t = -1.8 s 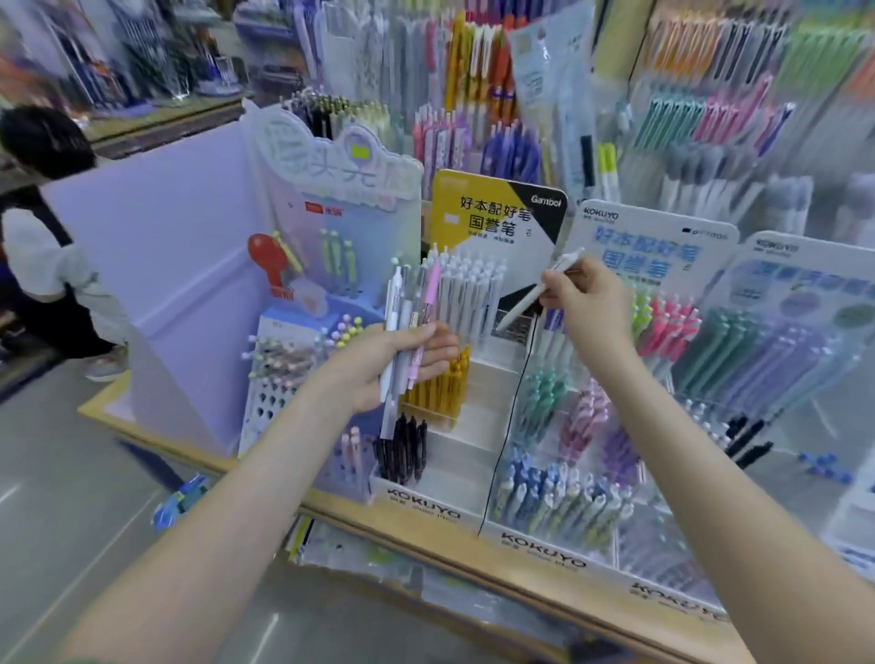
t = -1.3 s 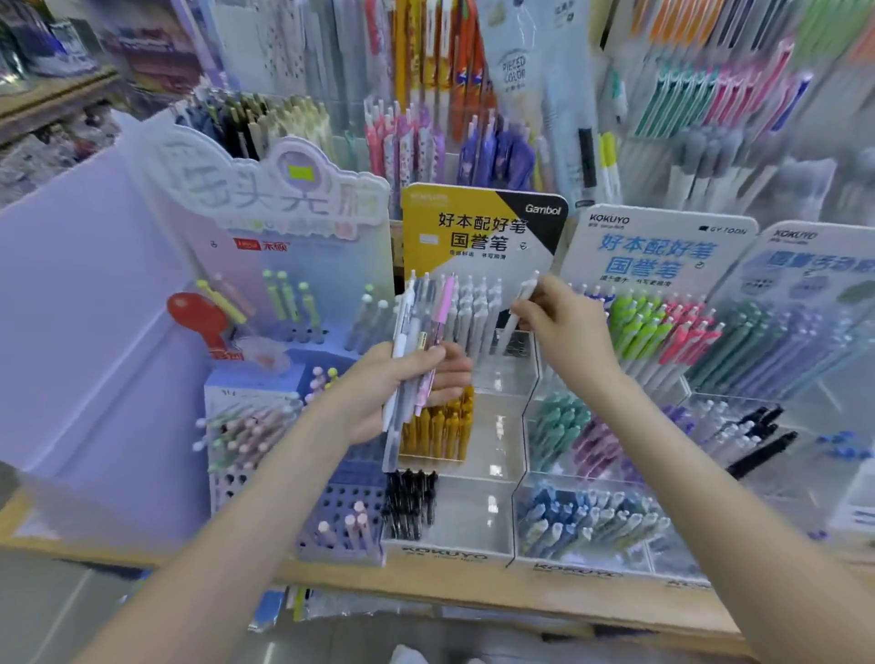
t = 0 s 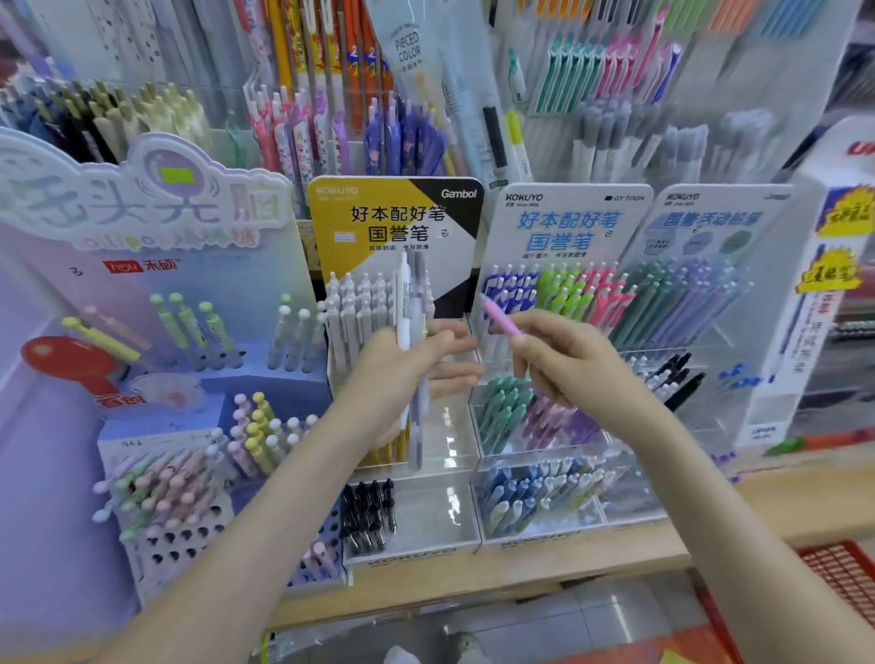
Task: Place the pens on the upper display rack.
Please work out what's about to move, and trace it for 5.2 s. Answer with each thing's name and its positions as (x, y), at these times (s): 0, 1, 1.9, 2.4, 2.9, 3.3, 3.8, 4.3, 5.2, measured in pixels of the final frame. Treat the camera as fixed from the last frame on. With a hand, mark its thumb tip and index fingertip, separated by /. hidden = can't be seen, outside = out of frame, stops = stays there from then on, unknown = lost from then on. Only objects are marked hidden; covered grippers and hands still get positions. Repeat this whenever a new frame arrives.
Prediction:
pink pen: (509, 329) (622, 387) (571, 388) hidden hidden hidden hidden hidden hidden
white pen: (403, 326) (481, 393) (509, 381) (506, 364) (632, 330) outside outside outside outside
translucent gray pen: (417, 390) (480, 443) (536, 407) (534, 393) (665, 362) outside outside outside outside
left hand: (453, 334)/(468, 330) (516, 381)/(513, 399) (549, 374)/(561, 384) (549, 360)/(555, 370) (664, 349)/(681, 355) outside outside outside outside
right hand: (512, 336)/(494, 332) (641, 383)/(632, 374) (588, 370)/(577, 363) (574, 369)/(563, 348) (705, 313)/(691, 321) outside outside outside outside

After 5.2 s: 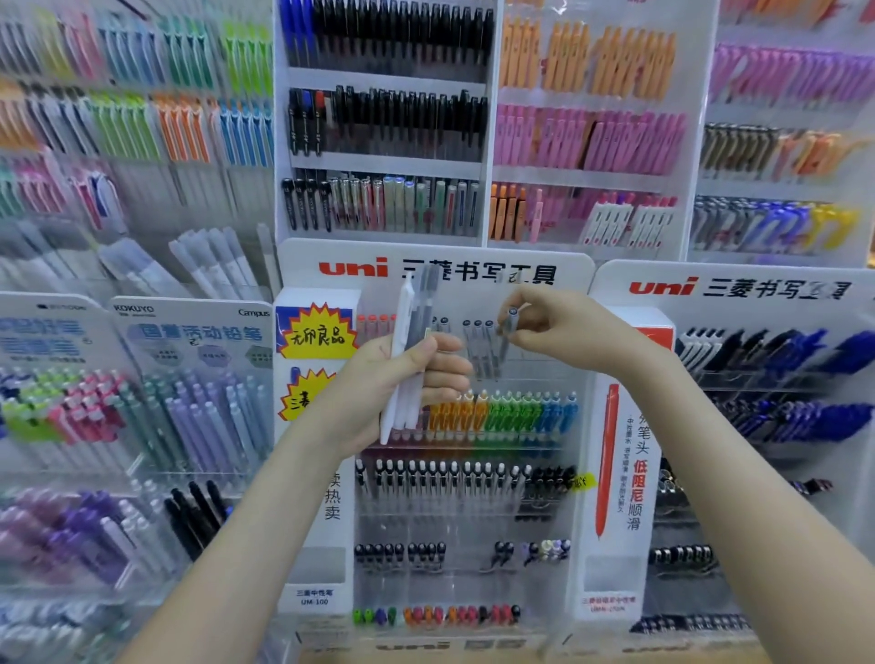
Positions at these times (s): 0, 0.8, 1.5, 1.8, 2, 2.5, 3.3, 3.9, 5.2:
white pen: (398, 353) (397, 354) (402, 355) (400, 362) (404, 364) (422, 358) (431, 358) (407, 331) (447, 346)
translucent gray pen: (422, 329) (422, 330) (428, 331) (426, 336) (430, 337) (449, 335) (462, 331) (591, 270) (524, 345)
translucent gray pen: (414, 329) (414, 329) (420, 330) (419, 336) (423, 336) (441, 333) (451, 329) (423, 305) (601, 255)
left hand: (438, 338)/(462, 346) (435, 340)/(459, 347) (441, 345)/(465, 351) (438, 349)/(462, 354) (441, 351)/(464, 355) (460, 348)/(483, 354) (470, 350)/(493, 360) (446, 321)/(470, 328) (487, 340)/(512, 353)
right hand: (512, 332)/(500, 324) (514, 336)/(506, 325) (515, 350)/(504, 341) (499, 346)/(477, 313) (503, 345)/(493, 322) (498, 344)/(488, 319) (484, 315)/(480, 275) (587, 248)/(592, 236) (603, 250)/(596, 242)

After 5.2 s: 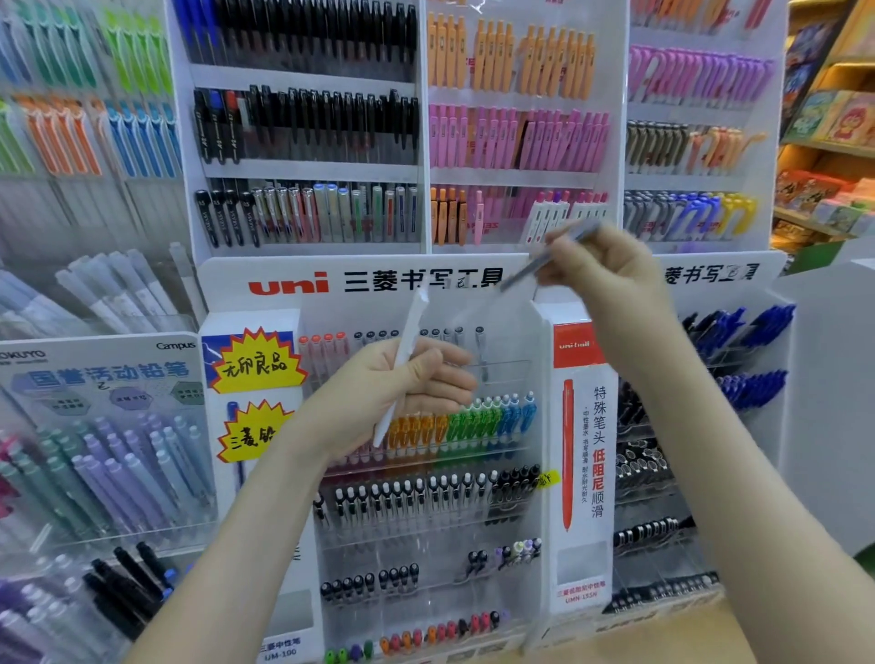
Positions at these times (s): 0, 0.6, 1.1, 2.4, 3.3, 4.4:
white pen: (401, 363) (378, 366) (363, 427) outside outside hidden
translucent gray pen: (547, 256) (490, 350) hidden hidden hidden hidden
left hand: (442, 353)/(468, 363) (421, 357)/(442, 361) (402, 439)/(419, 459) outside outside outside
right hand: (549, 251)/(541, 244) (496, 348)/(483, 330) (389, 398)/(376, 369) outside outside outside

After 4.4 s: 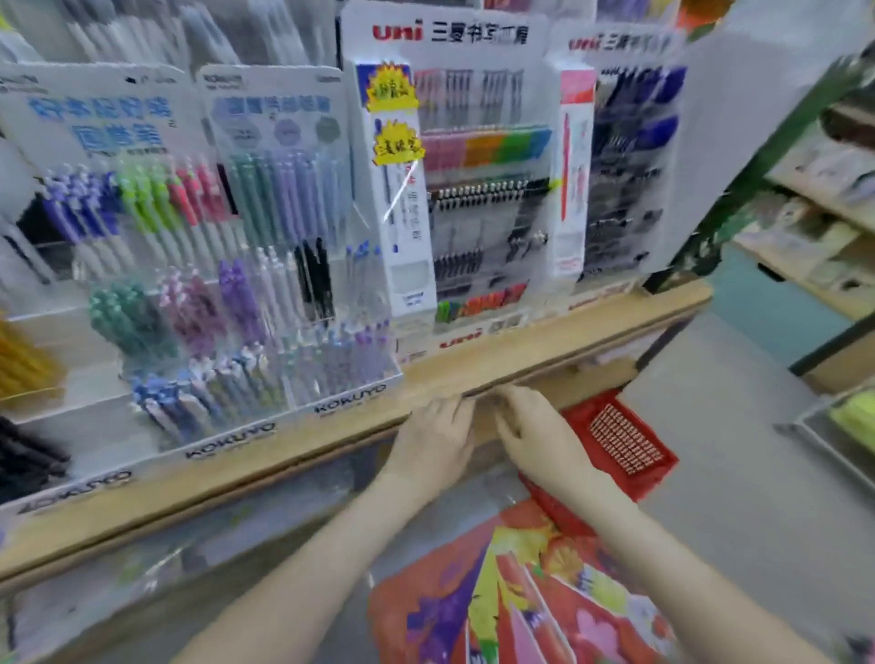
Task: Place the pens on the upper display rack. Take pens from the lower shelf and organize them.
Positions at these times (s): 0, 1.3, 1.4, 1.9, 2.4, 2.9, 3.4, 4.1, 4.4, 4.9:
white pen with pink clip: hidden (508, 394) (499, 395) (477, 402) (482, 399) (465, 404) (458, 415) (477, 415) (491, 409) (490, 411)
pair of white pens: hidden (500, 391) (500, 391) (488, 392) (493, 402) (474, 408) (468, 418) (483, 419) (496, 414) (496, 416)
black pen: hidden (513, 401) (513, 401) (495, 392) (494, 393) (481, 405) (476, 415) (491, 418) (504, 412) (505, 416)
white pen: hidden (528, 408) (528, 408) (528, 408) (528, 408) (528, 408) (506, 419) (515, 430) (522, 424) (525, 425)
yellow pen: hidden hidden hidden hidden (489, 384) (489, 384) (479, 396) (489, 410) (501, 404) (503, 408)
left hand: (465, 432)/(462, 412) (507, 400)/(497, 389) (505, 395)/(502, 393) (485, 400)/(490, 397) (494, 389)/(495, 389) (476, 396)/(478, 398) (469, 403)/(470, 404) (489, 405)/(490, 405) (505, 400)/(502, 401) (508, 405)/(505, 403)
right hand: (499, 419)/(491, 393) (525, 408)/(523, 406) (517, 409)/(516, 409) (497, 397)/(493, 382) (502, 406)/(495, 393) (496, 397)/(496, 385) (489, 404)/(485, 401) (511, 404)/(513, 402) (512, 408)/(512, 407) (531, 394)/(532, 391)

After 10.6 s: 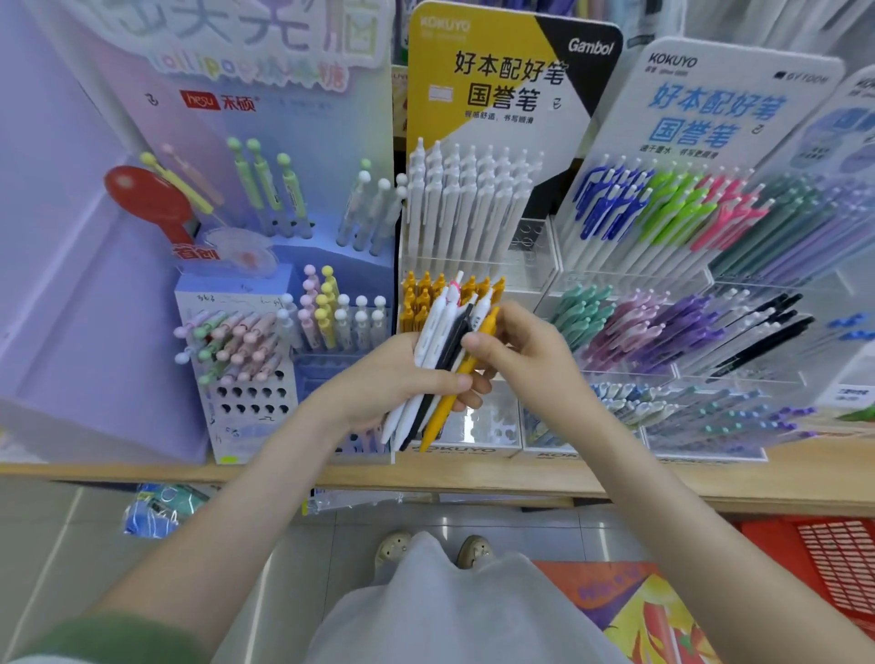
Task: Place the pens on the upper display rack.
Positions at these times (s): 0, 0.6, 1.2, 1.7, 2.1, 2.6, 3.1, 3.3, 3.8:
white pen with pink clip: (436, 342) (391, 310) (406, 329) (381, 318) (403, 311) (441, 252) (439, 221) (435, 227) (407, 242)
pair of white pens: (417, 367) (380, 324) (394, 348) (374, 332) (393, 329) (428, 267) (422, 241) (418, 248) (399, 260)
black pen: (437, 372) (401, 327) (416, 339) (397, 328) (418, 322) (454, 268) (448, 234) (443, 244) (424, 247)
white pen: (461, 345) (429, 307) (441, 327) (421, 308) (442, 308) (546, 243) (558, 186) (549, 186) (526, 215)
yellow pen: (458, 372) (528, 296) (513, 299) (503, 313) (495, 316) hidden hidden hidden hidden
left hand: (470, 382)/(485, 361) (434, 329)/(442, 314) (444, 348)/(454, 336) (426, 332)/(435, 314) (444, 331)/(454, 318) (489, 275)/(498, 266) (478, 230)/(455, 249) (479, 246)/(457, 249) (448, 243)/(435, 257)
right hand: (464, 335)/(471, 338) (547, 281)/(534, 274) (535, 281)/(519, 280) (521, 297)/(507, 292) (504, 307)/(509, 297) (571, 209)/(571, 217) (566, 169)/(569, 179) (560, 166)/(557, 182) (543, 211)/(529, 215)

